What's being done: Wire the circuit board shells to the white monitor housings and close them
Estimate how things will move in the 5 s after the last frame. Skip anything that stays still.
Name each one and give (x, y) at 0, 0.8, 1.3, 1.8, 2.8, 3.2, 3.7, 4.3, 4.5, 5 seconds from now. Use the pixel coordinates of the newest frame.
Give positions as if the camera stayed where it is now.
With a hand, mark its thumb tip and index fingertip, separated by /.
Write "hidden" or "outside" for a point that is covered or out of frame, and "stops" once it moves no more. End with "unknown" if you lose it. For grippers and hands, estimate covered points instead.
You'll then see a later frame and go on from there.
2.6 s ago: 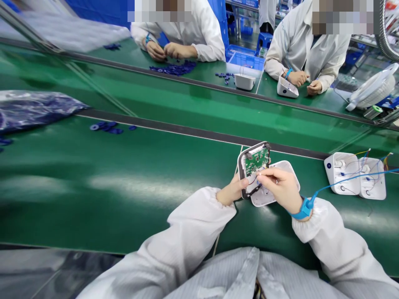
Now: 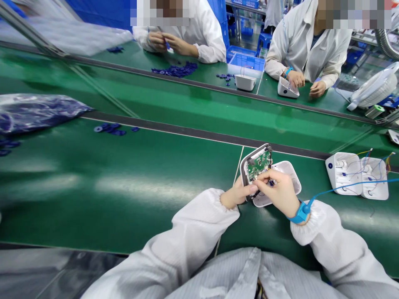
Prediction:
white display shell with green circuit board: (256, 169) (257, 169) (261, 173) (264, 176) (266, 161) (261, 165) (260, 166) (264, 167) (266, 168) (267, 169)
left hand: (256, 188)/(263, 175) (256, 189)/(265, 176) (258, 193)/(269, 171) (261, 195)/(272, 179) (253, 173)/(251, 143) (262, 198)/(258, 153) (254, 194)/(265, 160) (256, 195)/(269, 161) (258, 197)/(271, 162) (262, 198)/(272, 161)
right hand: (257, 181)/(256, 184) (257, 181)/(256, 186) (259, 179)/(263, 165) (260, 186)/(263, 168) (280, 156)/(279, 154) (269, 166)/(269, 164) (267, 171)/(273, 177) (269, 171)/(270, 175) stops

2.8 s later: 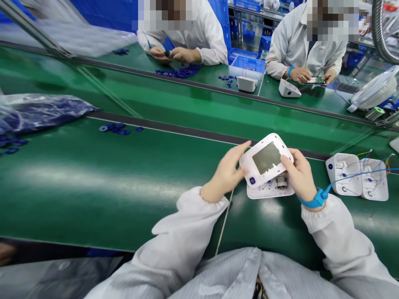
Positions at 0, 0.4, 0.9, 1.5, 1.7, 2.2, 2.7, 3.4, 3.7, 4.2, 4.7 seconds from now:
white display shell with green circuit board: (266, 160) (261, 164) (260, 166) (264, 166) (266, 168) (267, 168) (267, 169) (267, 169) (269, 170) (269, 171) (273, 187)
white monitor housing with wires: (271, 184) (271, 184) (271, 184) (271, 184) (271, 184) (271, 184) (271, 184) (271, 184) (271, 184) (271, 184) (277, 195)
left hand: (253, 173)/(251, 143) (262, 197)/(258, 152) (254, 193)/(265, 160) (256, 194)/(269, 160) (258, 196)/(271, 161) (261, 196)/(272, 161) (260, 196)/(271, 162) (262, 198)/(271, 161) (264, 200)/(271, 163) (265, 201)/(270, 164) (264, 211)/(277, 176)
right hand: (280, 156)/(279, 154) (269, 166)/(269, 164) (267, 171)/(272, 176) (269, 171)/(270, 175) (270, 171)/(270, 175) (269, 171)/(270, 174) (271, 173)/(271, 176) (266, 186)/(271, 185) (272, 182)/(267, 183) (271, 182)/(271, 183) (278, 180)/(272, 179)

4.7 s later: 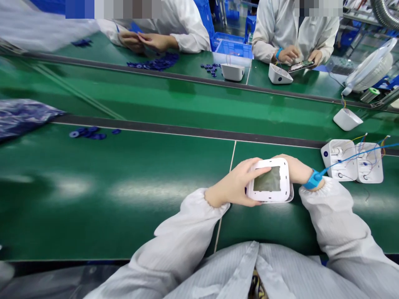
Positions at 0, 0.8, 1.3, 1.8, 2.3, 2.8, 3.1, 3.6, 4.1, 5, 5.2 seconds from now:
white display shell with green circuit board: (268, 180) (273, 183) (267, 172) (268, 187) (274, 182) (277, 182) (277, 183) (278, 183) (285, 192) (278, 188) (281, 194)
white monitor housing with wires: (272, 189) (274, 190) (270, 179) (269, 192) (274, 188) (277, 188) (277, 189) (278, 188) (286, 197) (283, 199) (282, 200)
left hand: (261, 205)/(272, 169) (268, 217)/(275, 169) (273, 197)/(258, 162) (265, 163)/(253, 143) (266, 162)/(263, 153) (270, 163)/(262, 153) (269, 163)/(263, 155) (270, 161)/(267, 157) (292, 219)/(280, 170) (284, 221)/(280, 180) (283, 219)/(278, 176)
right hand: (274, 172)/(268, 172) (275, 145)/(270, 147) (278, 178)/(279, 159) (278, 189)/(273, 164) (282, 171)/(279, 157) (282, 160)/(282, 162) (284, 158)/(282, 161) (288, 160)/(282, 163) (302, 185)/(311, 195) (264, 207)/(255, 181) (263, 198)/(255, 171)

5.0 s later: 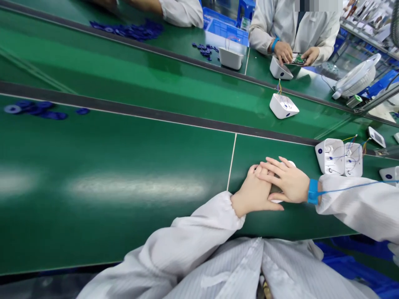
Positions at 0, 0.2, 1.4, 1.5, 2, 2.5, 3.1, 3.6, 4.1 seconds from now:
white display shell with green circuit board: (279, 181) (283, 190) (283, 187) (282, 186) (283, 187) (284, 171) (283, 158) stops
white monitor housing with wires: (286, 195) (285, 196) (284, 194) (283, 193) (285, 193) (288, 160) (292, 151) (298, 157) (299, 156)
left hand: (284, 212)/(279, 174) (282, 210)/(278, 171) (284, 209)/(277, 164) (285, 211)/(277, 164) (280, 205)/(274, 163) (272, 184)/(269, 155) (248, 157)/(257, 158) (257, 156)/(269, 164) (259, 157)/(269, 162)
right hand: (267, 199)/(257, 174) (265, 191)/(257, 165) (260, 146)/(264, 136) (261, 145)/(265, 138) (280, 137)/(276, 137) (285, 179)/(286, 148) (287, 193)/(296, 151) (274, 193)/(297, 152) (277, 184)/(296, 151)

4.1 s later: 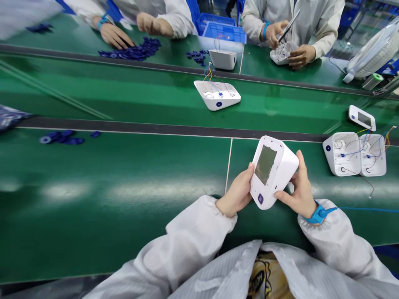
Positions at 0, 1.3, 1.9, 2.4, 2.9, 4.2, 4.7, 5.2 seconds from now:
white display shell with green circuit board: (266, 170) hidden (264, 87) stops
white monitor housing with wires: (282, 169) hidden (265, 92) stops
white monitor housing with wires: (217, 95) (217, 95) (217, 95) (217, 95) (185, 90) (270, 172) stops
white display shell with green circuit board: (362, 118) (362, 118) (362, 118) (362, 118) (362, 118) (312, 112) (255, 148) hidden
left hand: (254, 162)/(269, 165) (264, 185)/(248, 152) (246, 156)/(251, 153) (206, 109)/(189, 93) (190, 108)/(184, 103) (260, 157)/(263, 155) (244, 154)/(254, 142) (187, 148)/(238, 137)

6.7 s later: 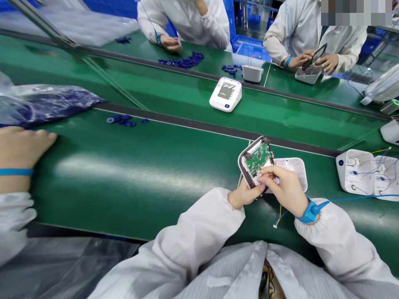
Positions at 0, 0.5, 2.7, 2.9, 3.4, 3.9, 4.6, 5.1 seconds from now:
white display shell with green circuit board: (256, 163) (258, 163) (257, 163) (257, 163) (261, 164) (268, 171) (263, 165) (262, 166)
left hand: (263, 187)/(268, 170) (263, 184)/(267, 174) (264, 192)/(270, 176) (264, 193)/(270, 178) (266, 192)/(270, 171) (267, 196)/(274, 171) (264, 180)/(268, 165) (263, 180)/(269, 160)
right hand: (261, 177)/(258, 177) (262, 175)/(261, 179) (261, 177)/(260, 181) (261, 176)/(261, 180) (263, 173)/(264, 173) (267, 174)/(262, 167) (282, 198)/(275, 192) (285, 167)/(282, 173)

